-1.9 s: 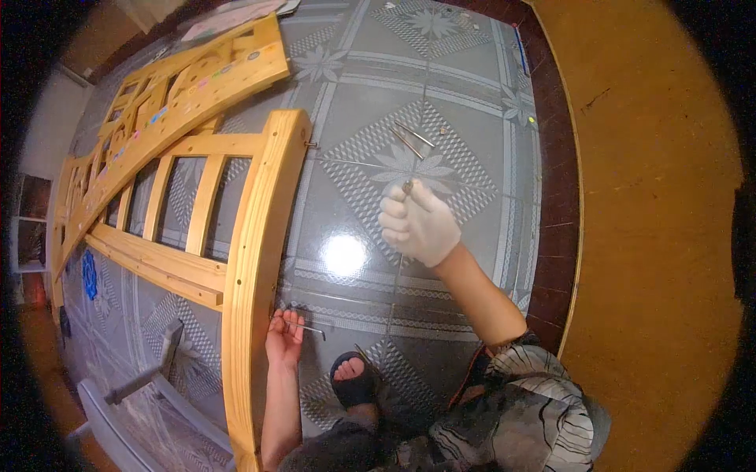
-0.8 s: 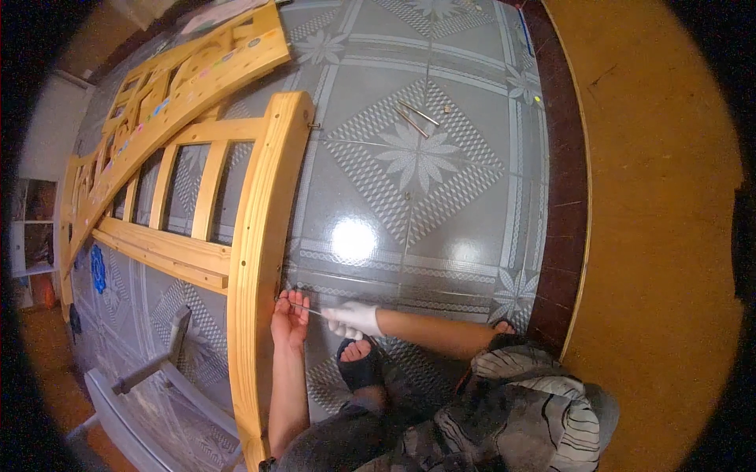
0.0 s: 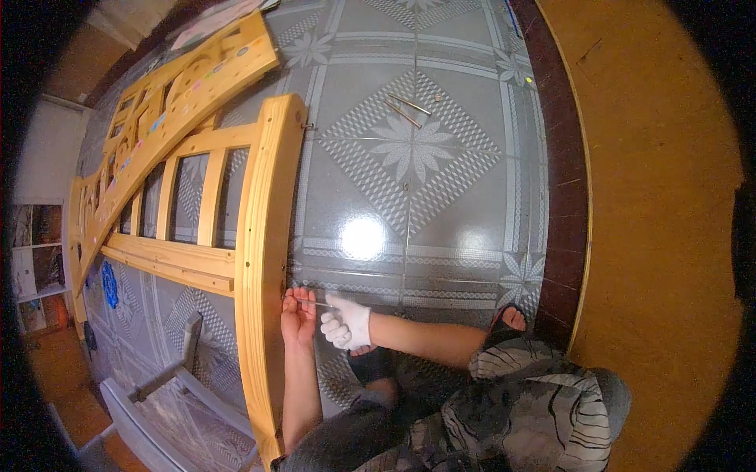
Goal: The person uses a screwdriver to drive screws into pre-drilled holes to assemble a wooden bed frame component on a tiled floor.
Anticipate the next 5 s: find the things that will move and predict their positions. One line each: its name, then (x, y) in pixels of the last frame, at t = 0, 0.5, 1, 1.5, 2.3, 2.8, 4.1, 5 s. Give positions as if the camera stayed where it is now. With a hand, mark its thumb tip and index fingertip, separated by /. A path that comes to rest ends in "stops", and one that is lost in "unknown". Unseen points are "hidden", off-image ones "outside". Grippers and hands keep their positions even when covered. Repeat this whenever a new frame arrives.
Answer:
metal L-shaped hex key: (317, 303) (311, 303) (317, 302) (314, 302) (321, 302) (316, 302) (317, 299) (346, 288)
left hand: (289, 296)/(290, 289) (287, 296)/(289, 288) (288, 296)/(292, 288) (288, 296)/(292, 288) (299, 297)/(302, 291) (297, 296)/(300, 289) (298, 291)/(302, 284) (330, 280)/(334, 275)
right hand: (327, 296)/(335, 317) (325, 299)/(323, 309) (326, 312)/(338, 315) (321, 301)/(336, 311) (335, 294)/(338, 319) (330, 302)/(337, 302) (334, 297)/(350, 305) (350, 300)/(361, 291)

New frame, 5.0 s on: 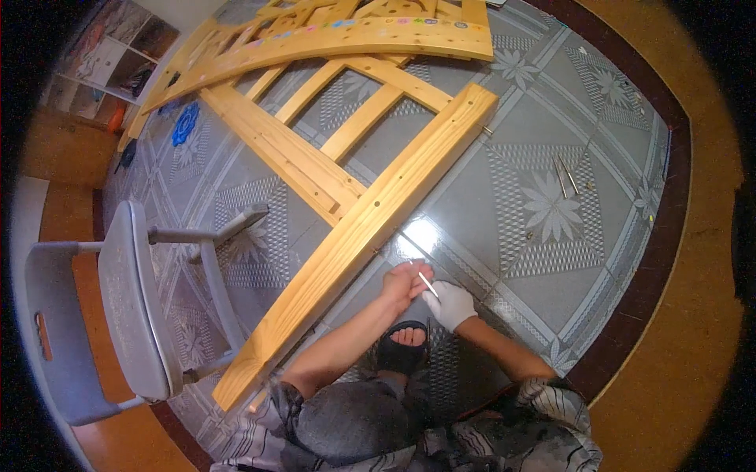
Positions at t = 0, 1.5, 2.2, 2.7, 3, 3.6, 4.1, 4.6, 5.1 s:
metal L-shaped hex key: (425, 281) (419, 245) (420, 248) stops
left hand: (416, 265)/(421, 263) (406, 234)/(411, 229) (405, 232)/(411, 226) (407, 231)/(412, 226) (406, 232)/(413, 227) (406, 233)/(412, 228) (408, 231)/(414, 229) stops
right hand: (425, 294)/(436, 293) (431, 250)/(426, 262) (435, 261)/(447, 267) (451, 243)/(448, 263) (425, 268)/(424, 273) (439, 251)/(434, 268) (445, 247)/(444, 255) (428, 265)/(437, 273) (440, 257)/(434, 276)

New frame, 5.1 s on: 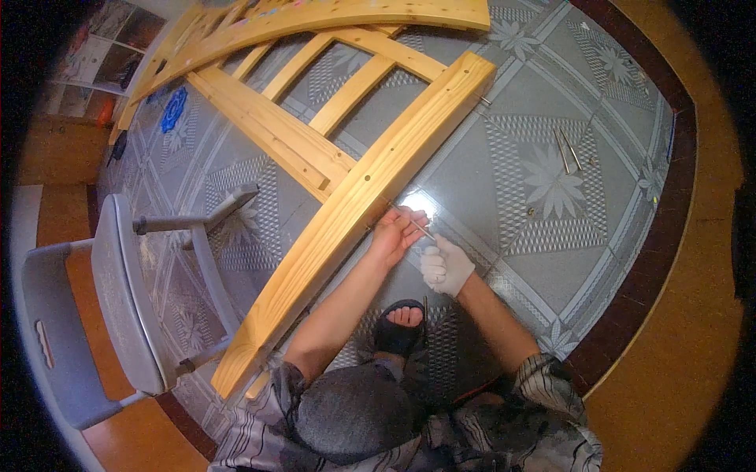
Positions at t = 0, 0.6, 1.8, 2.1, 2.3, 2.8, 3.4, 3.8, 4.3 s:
metal L-shaped hex key: (419, 228) (420, 229) (418, 230) (423, 230) (426, 224) (424, 232) (420, 239) (426, 237) (449, 249)
metal socket-head bolt: (390, 203) (390, 204) (400, 209) (408, 213) (410, 211) (405, 213) (399, 216) (407, 217) hidden
left hand: (407, 212)/(412, 210) (409, 212)/(413, 210) (409, 215)/(416, 212) (412, 212)/(418, 211) (416, 209)/(422, 208) (413, 210)/(418, 211) (404, 216)/(411, 218) (406, 215)/(412, 213) (395, 258)/(377, 221)
right hand: (438, 233)/(431, 254) (439, 232)/(430, 257) (432, 243)/(446, 252) (445, 249)/(451, 248) (451, 241)/(458, 237) (437, 234)/(441, 255) (428, 256)/(444, 271) (433, 255)/(444, 255) (472, 259)/(482, 253)

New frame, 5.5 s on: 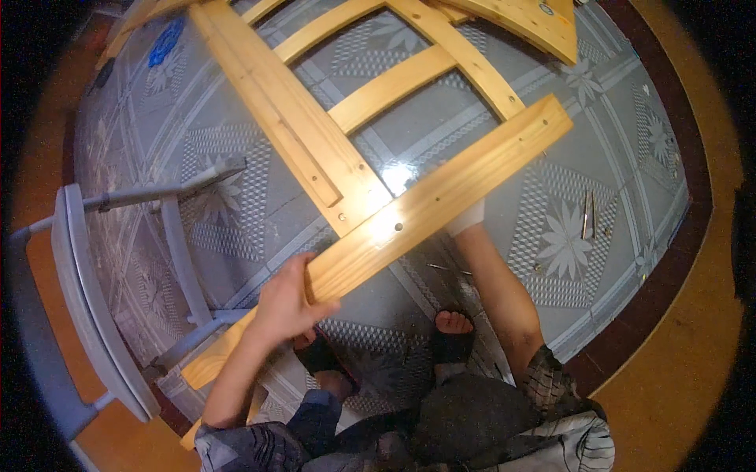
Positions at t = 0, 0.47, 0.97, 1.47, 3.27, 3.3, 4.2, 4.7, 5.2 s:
metal L-shaped hex key: (449, 269) (449, 269) (449, 269) (449, 269) (449, 269) (450, 270) (423, 279) (424, 297) (421, 293)
metal socket-head bolt: hidden hidden hidden hidden (392, 251) (392, 251) (392, 254) (405, 265) hidden
left hand: (329, 288)/(311, 249) (335, 165)/(332, 173) (325, 179)/(327, 183) (322, 185)/(318, 189) (420, 272)/(424, 266) (421, 269)/(425, 264) (407, 265)/(412, 263) (409, 270)/(415, 267) (414, 265)/(420, 262)
right hand: (459, 174)/(440, 165) (466, 172)/(458, 182) (456, 167)/(459, 188) (472, 194)/(436, 186) (465, 274)/(467, 270) (461, 277)/(463, 273) (422, 291)/(426, 290) (424, 322)/(426, 315) (421, 307)/(437, 302)

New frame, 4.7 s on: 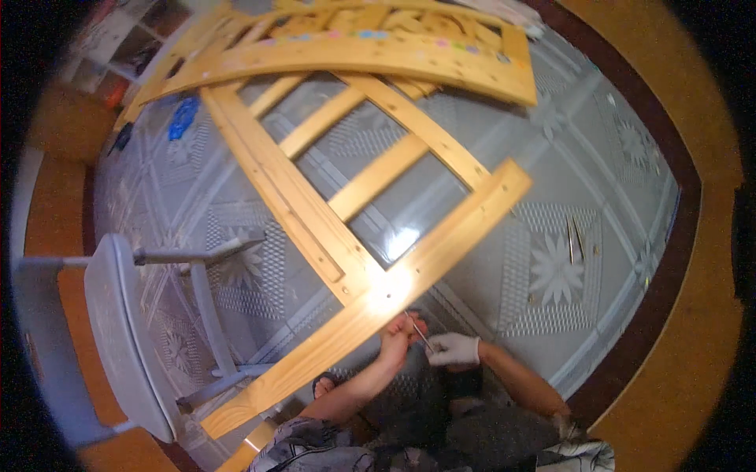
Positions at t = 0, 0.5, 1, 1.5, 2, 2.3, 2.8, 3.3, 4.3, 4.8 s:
metal L-shaped hex key: (422, 336) (428, 331) (437, 333) (440, 335) (415, 323) (424, 330) (429, 336) (428, 338) (424, 328) (426, 319)
metal socket-head bolt: (408, 315) hidden hidden hidden (403, 300) (403, 301) hidden hidden (405, 300) (404, 299)
left hand: (411, 318)/(416, 315) (415, 313)/(420, 311) (425, 310)/(430, 310) (431, 309)/(432, 310) (407, 305)/(414, 300) stops
right hand: (428, 361)/(431, 357) (426, 351)/(441, 345) (448, 340)/(442, 353) (451, 344)/(444, 353) (426, 350)/(430, 346) (435, 343)/(440, 346) (450, 337)/(444, 356) (425, 354)/(430, 349) (435, 345)/(428, 354) (440, 334)/(442, 343)

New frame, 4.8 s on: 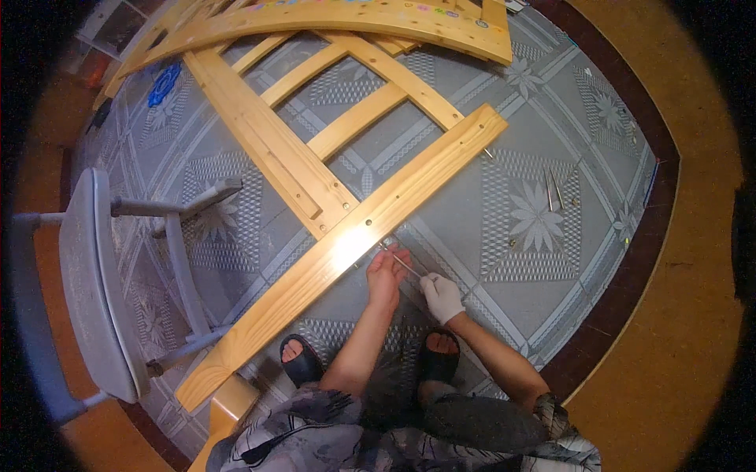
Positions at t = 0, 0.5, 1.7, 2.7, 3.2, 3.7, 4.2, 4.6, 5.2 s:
metal L-shaped hex key: (406, 267) (408, 278) (412, 278) (403, 279) (411, 278) (410, 275) (406, 280) (409, 280) (410, 286)
right hand: (422, 280)/(424, 291) (425, 288)/(424, 302) (431, 283)/(426, 303) (414, 289)/(407, 304) (427, 285)/(423, 301) (436, 274)/(430, 294) (411, 297)/(422, 306) (421, 285)/(415, 300) (420, 295)/(417, 303)

